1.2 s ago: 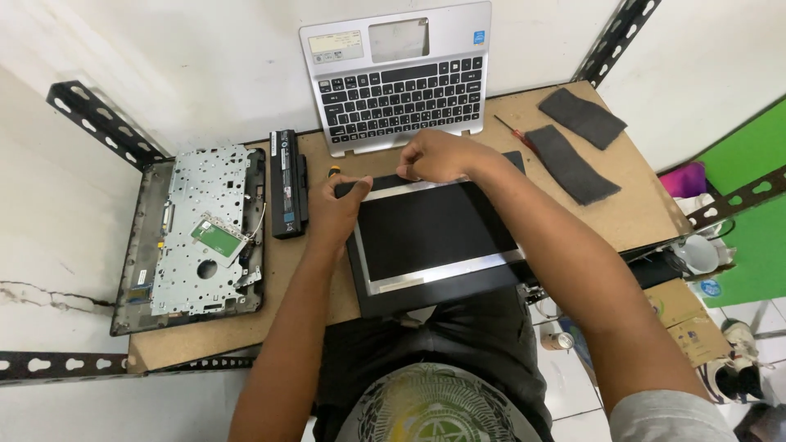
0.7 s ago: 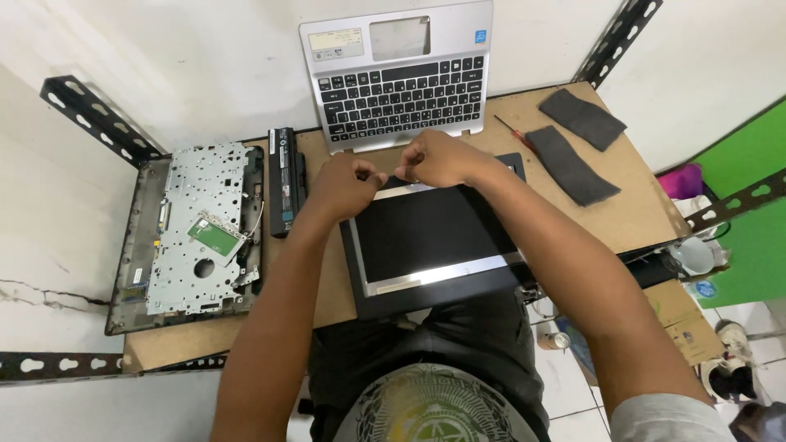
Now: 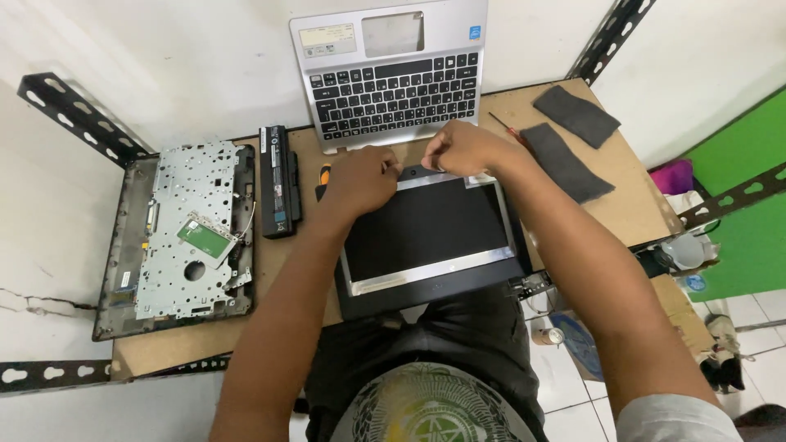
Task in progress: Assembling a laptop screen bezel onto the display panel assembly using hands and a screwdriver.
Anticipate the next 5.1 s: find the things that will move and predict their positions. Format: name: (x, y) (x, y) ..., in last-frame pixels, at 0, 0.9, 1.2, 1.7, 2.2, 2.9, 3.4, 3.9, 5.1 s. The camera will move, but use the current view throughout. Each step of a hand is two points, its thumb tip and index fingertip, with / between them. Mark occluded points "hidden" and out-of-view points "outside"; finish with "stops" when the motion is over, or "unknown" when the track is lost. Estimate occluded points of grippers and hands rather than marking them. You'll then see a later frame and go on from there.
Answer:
laptop display panel with black bezel: (426, 232) (426, 238) (424, 230) (426, 227) (430, 222) (434, 219) (434, 207) (444, 206) (440, 205)
left hand: (397, 168)/(396, 179) (425, 169)/(424, 182) (423, 161)/(423, 173) (433, 157)/(427, 175) (451, 149)/(443, 163) (482, 143)/(476, 140) (484, 124)/(478, 143) (411, 146)/(412, 158) (352, 218)/(356, 218)
right hand: (434, 167)/(419, 169) (471, 159)/(464, 165) (491, 146)/(484, 151) (503, 165)/(497, 173) (515, 195)/(509, 205) (536, 213)/(526, 219) (537, 232)/(546, 244) (539, 230)/(547, 244) (524, 176)/(522, 179)

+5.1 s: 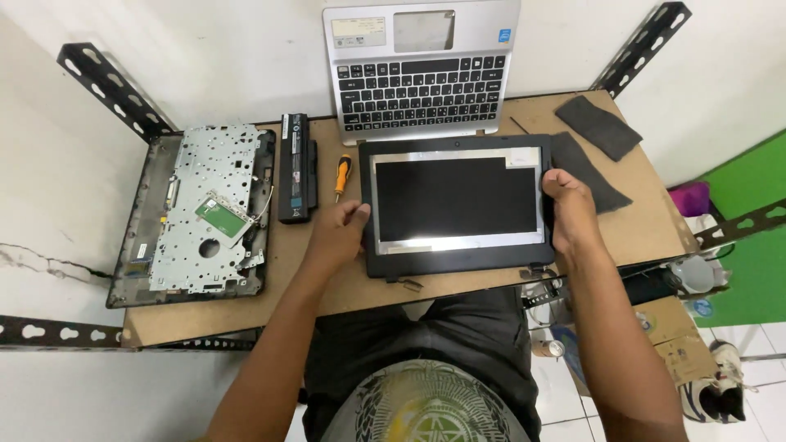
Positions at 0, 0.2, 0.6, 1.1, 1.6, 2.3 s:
left hand: (369, 209)/(372, 209) (360, 208)/(363, 229) (356, 218)/(367, 223) (356, 229)/(356, 213) (365, 259)/(369, 232) (374, 244)/(375, 234)
right hand: (543, 182)/(542, 184) (542, 181)/(540, 184) (539, 182)/(537, 183) (522, 181)/(517, 169) (520, 186)/(515, 165) (564, 178)/(564, 156)

